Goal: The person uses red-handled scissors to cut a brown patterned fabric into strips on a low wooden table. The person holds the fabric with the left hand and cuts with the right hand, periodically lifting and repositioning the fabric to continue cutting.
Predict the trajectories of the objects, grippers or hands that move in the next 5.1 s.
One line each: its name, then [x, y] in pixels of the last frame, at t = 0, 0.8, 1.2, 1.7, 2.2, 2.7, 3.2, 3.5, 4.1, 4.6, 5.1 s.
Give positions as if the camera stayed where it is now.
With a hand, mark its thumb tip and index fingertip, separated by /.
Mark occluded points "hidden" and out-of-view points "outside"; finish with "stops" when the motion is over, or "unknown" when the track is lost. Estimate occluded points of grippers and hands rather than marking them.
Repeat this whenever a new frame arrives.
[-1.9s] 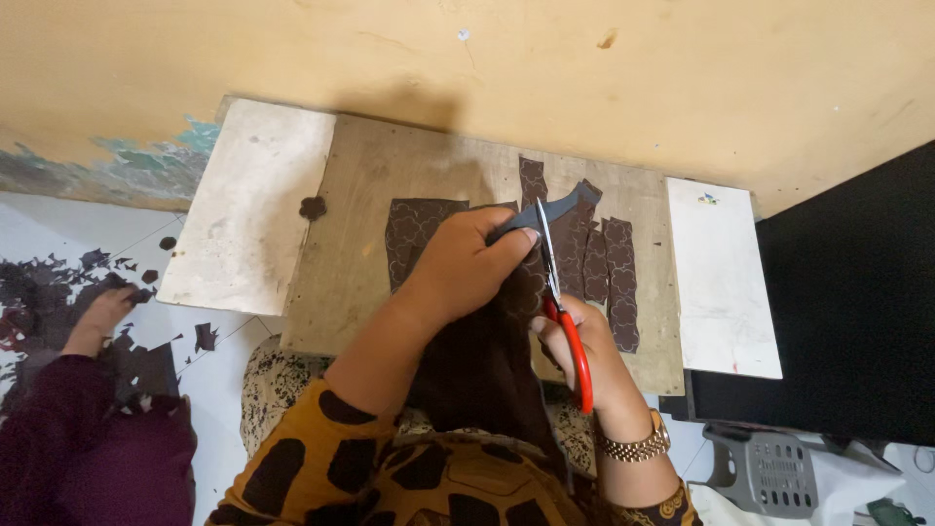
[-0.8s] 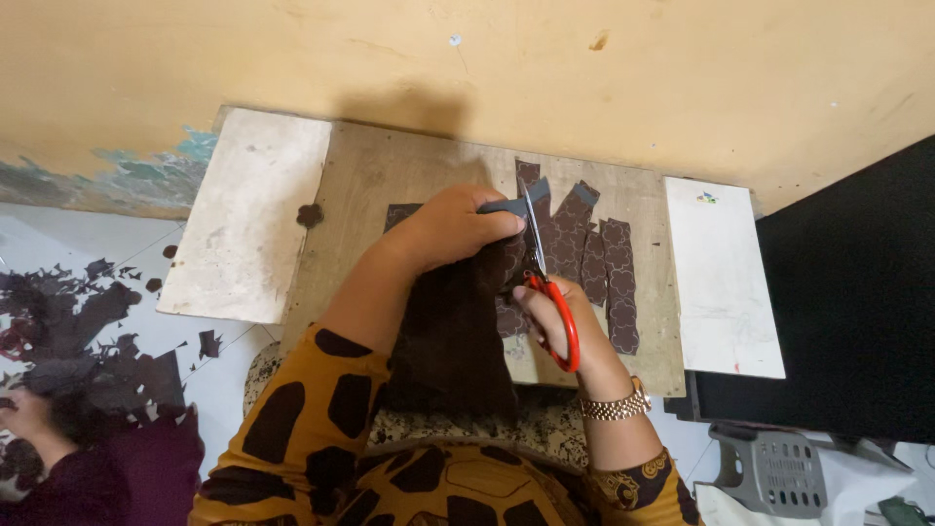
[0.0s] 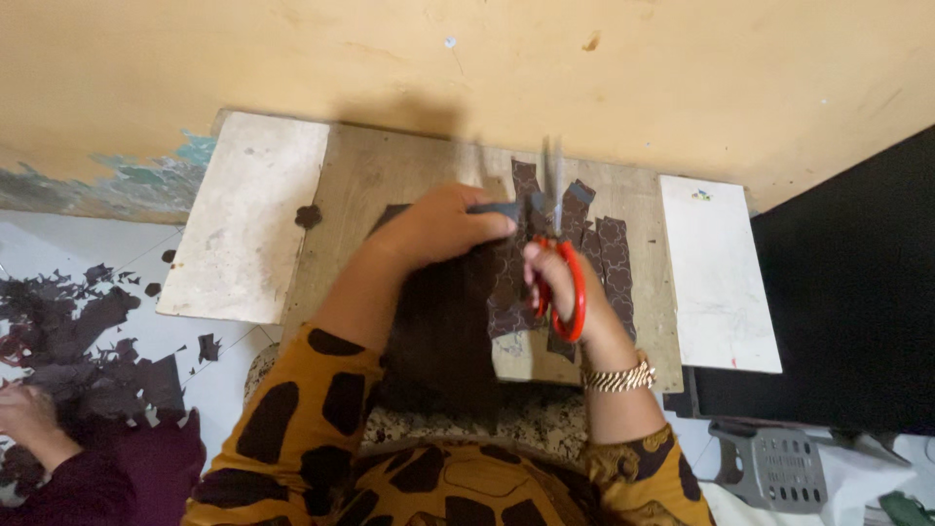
red-handled scissors: [557, 245] [609, 216] [679, 230] [690, 239] [693, 238] [711, 244] [713, 249] [706, 250] [695, 252] [660, 253] [662, 252]
brown flower-patterned fabric sheet: [450, 314] [511, 250] [545, 241] [554, 237] [555, 237] [559, 218] [551, 227] [547, 227] [543, 230] [545, 217] [546, 214]
left hand: [506, 230]/[507, 229] [435, 121]/[399, 104] [463, 216]/[475, 200] [455, 203]/[476, 188] [437, 173]/[482, 186] [464, 243]/[478, 213] [452, 251]/[468, 218] stops
right hand: [532, 246]/[532, 276] [555, 247]/[548, 217] [621, 258]/[624, 220] [634, 264]/[636, 221] [640, 258]/[641, 224] [661, 249]/[667, 220] [685, 251]/[673, 251] [668, 249]/[670, 244] [637, 263]/[657, 266] [596, 272]/[602, 274] [600, 266]/[623, 281]

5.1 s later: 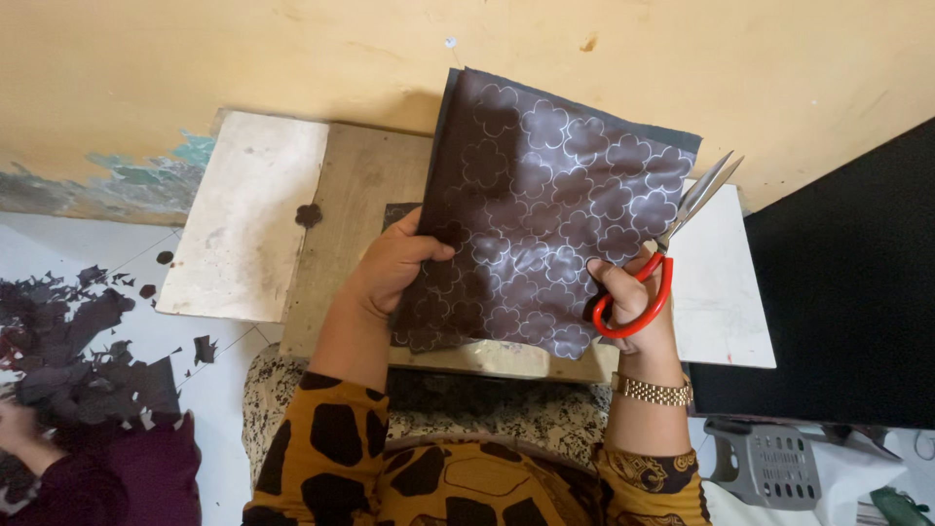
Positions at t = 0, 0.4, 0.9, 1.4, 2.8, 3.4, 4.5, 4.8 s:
red-handled scissors: [659, 248] [663, 253] [660, 255] [660, 250] [712, 161] [754, 103] [575, 268] [544, 279]
brown flower-patterned fabric sheet: [545, 212] [549, 212] [553, 218] [548, 217] [522, 133] [505, 108] [451, 126] [447, 155]
left hand: [447, 251]/[461, 216] [446, 253]/[463, 206] [452, 225]/[465, 203] [441, 215]/[465, 210] [379, 175]/[443, 162] [490, 220]/[496, 217] [485, 169]/[505, 167] [485, 188]/[502, 219]
right hand: [599, 263]/[621, 277] [603, 265]/[632, 271] [602, 265]/[629, 280] [599, 258]/[618, 266] [624, 159]/[639, 143] [668, 126]/[682, 105] [537, 295]/[526, 275] [516, 313]/[508, 289]

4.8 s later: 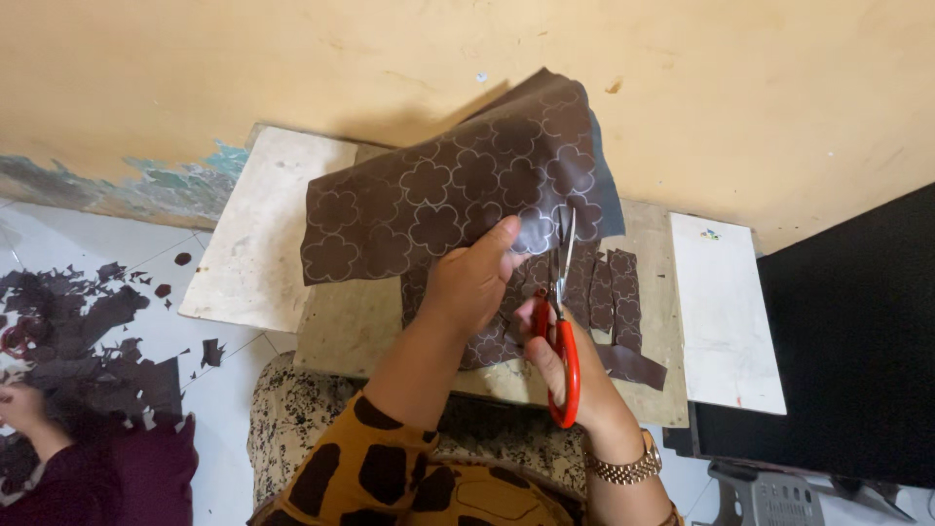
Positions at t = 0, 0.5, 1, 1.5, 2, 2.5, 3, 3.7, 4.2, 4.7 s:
brown flower-patterned fabric sheet: [470, 183] [477, 192] [472, 194] [470, 196] [473, 196] [472, 198] [474, 202] [472, 200] stops
left hand: [505, 217]/[520, 247] [517, 230]/[535, 255] [517, 233]/[539, 240] [512, 232]/[541, 238] [516, 234]/[537, 230] [518, 235]/[536, 242] [527, 245]/[536, 285] [522, 246]/[521, 288] [517, 248]/[527, 258] [513, 249]/[517, 269]
right hand: [529, 341]/[521, 317] [549, 346]/[532, 317] [556, 350]/[534, 325] [559, 338]/[532, 338] [560, 329]/[538, 346] [553, 328]/[535, 346] [566, 327]/[535, 336] [561, 334]/[544, 350] [559, 337]/[545, 357] [547, 336]/[542, 356]

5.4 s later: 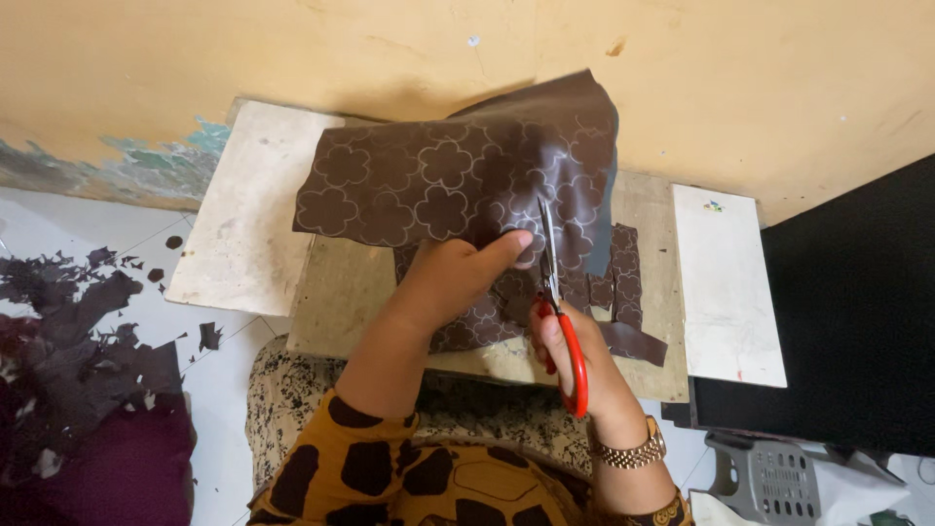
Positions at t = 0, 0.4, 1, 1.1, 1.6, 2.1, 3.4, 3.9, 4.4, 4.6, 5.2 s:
red-handled scissors: [555, 301] [558, 302] [558, 300] [556, 301] [567, 306] [567, 309] [561, 297] [566, 294] [572, 292] [577, 291] [581, 288]
brown flower-patterned fabric sheet: [467, 171] [470, 176] [470, 171] [467, 171] [450, 186] [460, 192] [457, 189] [472, 190] [488, 193] [490, 201] [497, 198]
left hand: [525, 236]/[515, 256] [525, 244]/[501, 274] [520, 232]/[513, 250] [507, 210]/[515, 208] [530, 230]/[522, 221] [537, 242]/[537, 260] [532, 235]/[545, 238] [536, 237]/[548, 244] [547, 244]/[554, 253] [550, 242]/[559, 249] [557, 245]/[566, 254]
right hand: [549, 318]/[535, 335] [553, 315]/[539, 338] [552, 312]/[540, 338] [547, 319]/[538, 338] [567, 331]/[539, 341] [583, 338]/[540, 350] [561, 313]/[536, 330] [559, 308]/[533, 321] [566, 305]/[530, 313] [572, 298]/[534, 299] [578, 298]/[540, 303]

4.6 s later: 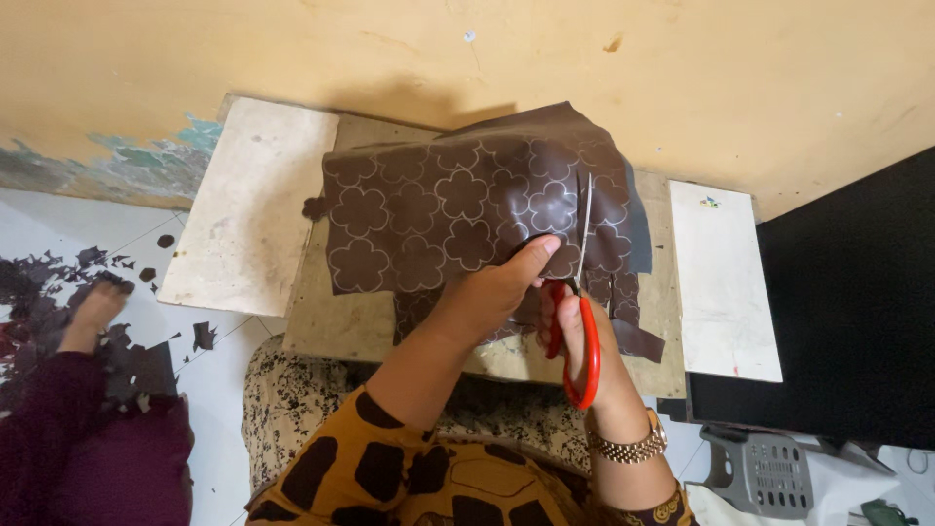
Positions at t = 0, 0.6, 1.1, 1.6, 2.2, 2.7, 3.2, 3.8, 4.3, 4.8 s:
red-handled scissors: [576, 289] [579, 286] [581, 287] [582, 288] [581, 288] [581, 289] [575, 292] [584, 323] [564, 324] [572, 325]
brown flower-patterned fabric sheet: [488, 199] [495, 196] [497, 203] [495, 203] [493, 201] [489, 200] [533, 211] [466, 252] [482, 253] [497, 243]
left hand: [549, 241]/[558, 247] [556, 243]/[565, 252] [559, 248]/[565, 262] [557, 249]/[561, 260] [553, 251]/[559, 255] [551, 252]/[549, 259] [484, 205]/[525, 209] [323, 195]/[359, 172] [432, 257]/[428, 256] [443, 229]/[447, 219]
right hand: [571, 297]/[533, 297] [577, 296]/[539, 301] [580, 290]/[546, 311] [577, 292]/[541, 304] [580, 296]/[541, 307] [576, 296]/[558, 328] [565, 299]/[555, 329] [581, 339]/[600, 372] [563, 331]/[575, 370] [568, 337]/[571, 370]

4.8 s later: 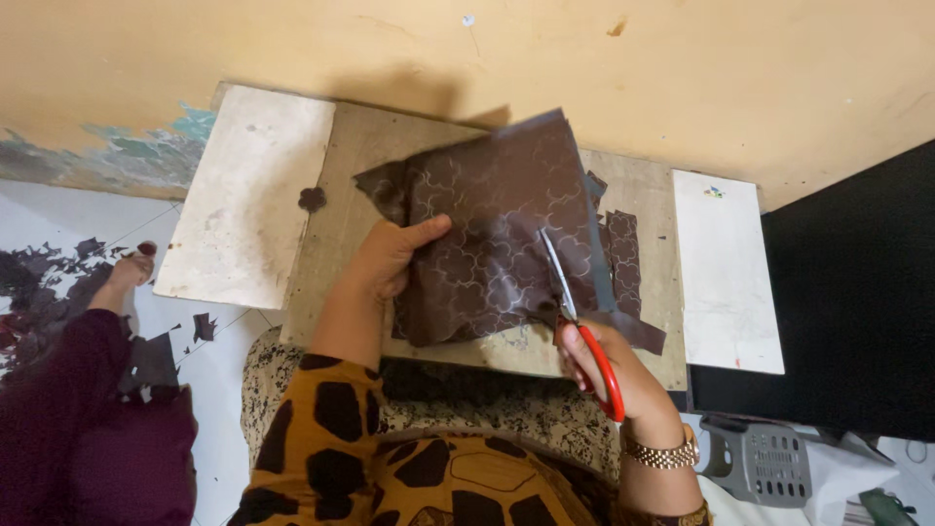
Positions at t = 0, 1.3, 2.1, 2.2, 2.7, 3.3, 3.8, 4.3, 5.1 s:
red-handled scissors: [573, 317] [573, 338] [584, 342] [581, 336] [583, 336] [578, 334] [579, 331] [578, 299] [578, 289]
brown flower-patterned fabric sheet: [497, 234] [501, 217] [511, 195] [507, 196] [503, 197] [496, 199] [507, 211] [502, 192] [503, 194]
left hand: [442, 220]/[445, 209] [509, 259]/[477, 179] [512, 259]/[501, 216] [510, 256]/[499, 207] [508, 254]/[492, 199] [506, 250]/[485, 188] [513, 255]/[496, 196] [516, 245]/[500, 188] [516, 243]/[501, 194]
right hand: [568, 329]/[572, 363] [570, 359]/[561, 379] [571, 367]/[546, 364] [568, 368]/[543, 364] [579, 373]/[533, 320] [564, 354]/[545, 370] [561, 372]/[542, 348] [563, 347]/[546, 354] [555, 318]/[537, 302]

